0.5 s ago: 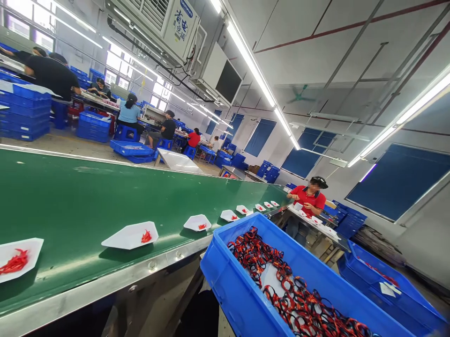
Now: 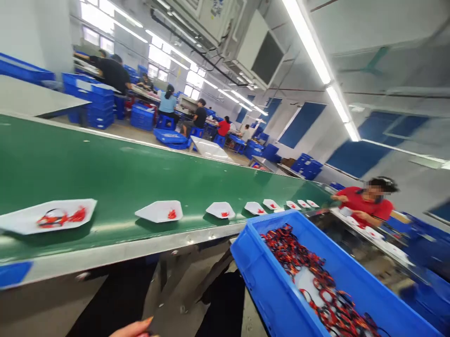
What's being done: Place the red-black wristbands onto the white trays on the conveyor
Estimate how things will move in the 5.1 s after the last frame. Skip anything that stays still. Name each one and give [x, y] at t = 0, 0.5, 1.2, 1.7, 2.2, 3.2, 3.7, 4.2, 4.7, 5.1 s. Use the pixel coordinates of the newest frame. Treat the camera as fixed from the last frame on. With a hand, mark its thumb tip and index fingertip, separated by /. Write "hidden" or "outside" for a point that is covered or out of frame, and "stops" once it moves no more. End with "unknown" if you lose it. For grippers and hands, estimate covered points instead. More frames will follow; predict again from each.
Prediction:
bunch of red-black wristbands: hidden outside outside [117, 320] [100, 303] [122, 302] [120, 302] [129, 320] [131, 324] [130, 323]
red-black wristband: hidden hidden [161, 296] [164, 266] [42, 226] stops
red-black wristband: hidden hidden hidden hidden hidden [175, 264] [145, 216] stops
red-black wristband: hidden hidden hidden hidden hidden hidden hidden [151, 282] [157, 283] [156, 274]

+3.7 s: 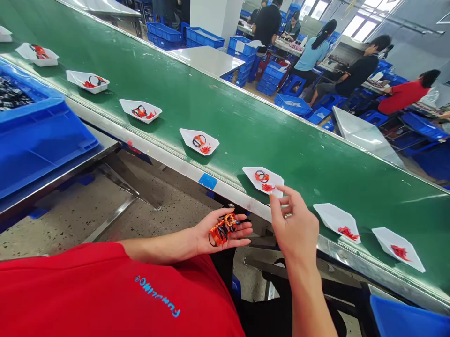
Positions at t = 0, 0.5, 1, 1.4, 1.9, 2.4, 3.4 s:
bunch of red-black wristbands: [222, 229] [224, 247] [224, 250] [223, 248] [225, 239] [227, 238] [228, 235]
red-black wristband: hidden [247, 238] [251, 242] [255, 236] [291, 194] stops
red-black wristband: hidden hidden hidden hidden hidden [274, 260] [301, 192]
left hand: [233, 211]/[243, 217] [242, 224]/[253, 233] [247, 234]/[254, 239] [244, 229]/[253, 233] [240, 220]/[250, 226] [239, 222]/[247, 229] [240, 218]/[249, 226]
right hand: [268, 200]/[271, 192] [255, 247]/[253, 236] [255, 250]/[261, 237] [265, 245]/[262, 238] [244, 245]/[248, 229] [270, 255]/[266, 250] [276, 231]/[278, 221]

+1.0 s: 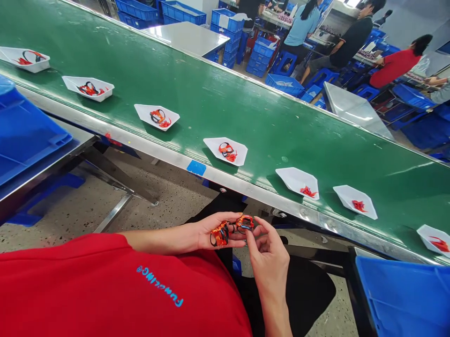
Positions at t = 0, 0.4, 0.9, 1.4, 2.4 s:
bunch of red-black wristbands: [220, 234] [219, 232] [221, 224] [222, 222] [223, 219]
red-black wristband: [245, 224] [248, 217] [280, 172] stops
red-black wristband: hidden hidden hidden [267, 237] [291, 170]
left hand: [241, 216]/[248, 220] [238, 212]/[247, 216] [234, 204]/[244, 209] [233, 206]/[242, 212] [234, 202]/[243, 209]
right hand: [250, 231]/[255, 217] [258, 224]/[256, 218] [237, 227]/[240, 211] [263, 233]/[260, 229] [268, 210]/[270, 201]

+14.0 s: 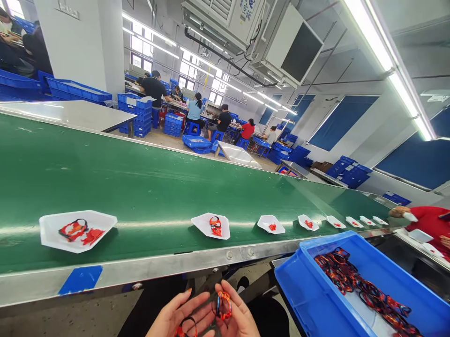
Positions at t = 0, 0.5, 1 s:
red-black wristband: [222, 305] [263, 223] [251, 226]
red-black wristband: [186, 329] [182, 318] [194, 319]
left hand: [203, 289]/[207, 294] [193, 278]/[201, 278] [191, 280]/[207, 285]
right hand: [227, 293]/[225, 280] [261, 223]/[259, 216] [191, 332]/[196, 307]

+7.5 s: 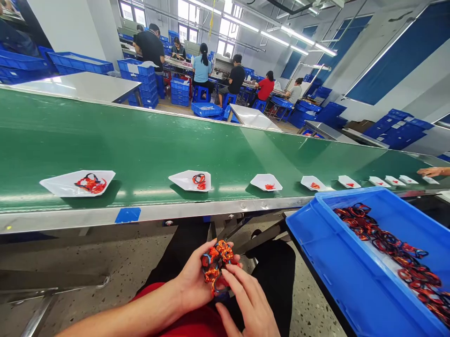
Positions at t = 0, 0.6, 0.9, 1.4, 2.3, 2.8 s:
bunch of red-black wristbands: [217, 265] [213, 255] [212, 255] [211, 250] [211, 255] [217, 254]
red-black wristband: hidden [263, 266] [260, 256] [251, 206] [215, 184] [215, 184]
left hand: [218, 240]/[233, 244] [214, 237]/[226, 240] [212, 236]/[224, 238] [208, 232]/[222, 233] [210, 234]/[225, 236] [214, 235]/[228, 242]
right hand: [226, 298]/[223, 271] [273, 269]/[253, 253] [266, 259]/[251, 247] [256, 207]/[249, 202] [229, 253]/[222, 244] [230, 251]/[229, 238]

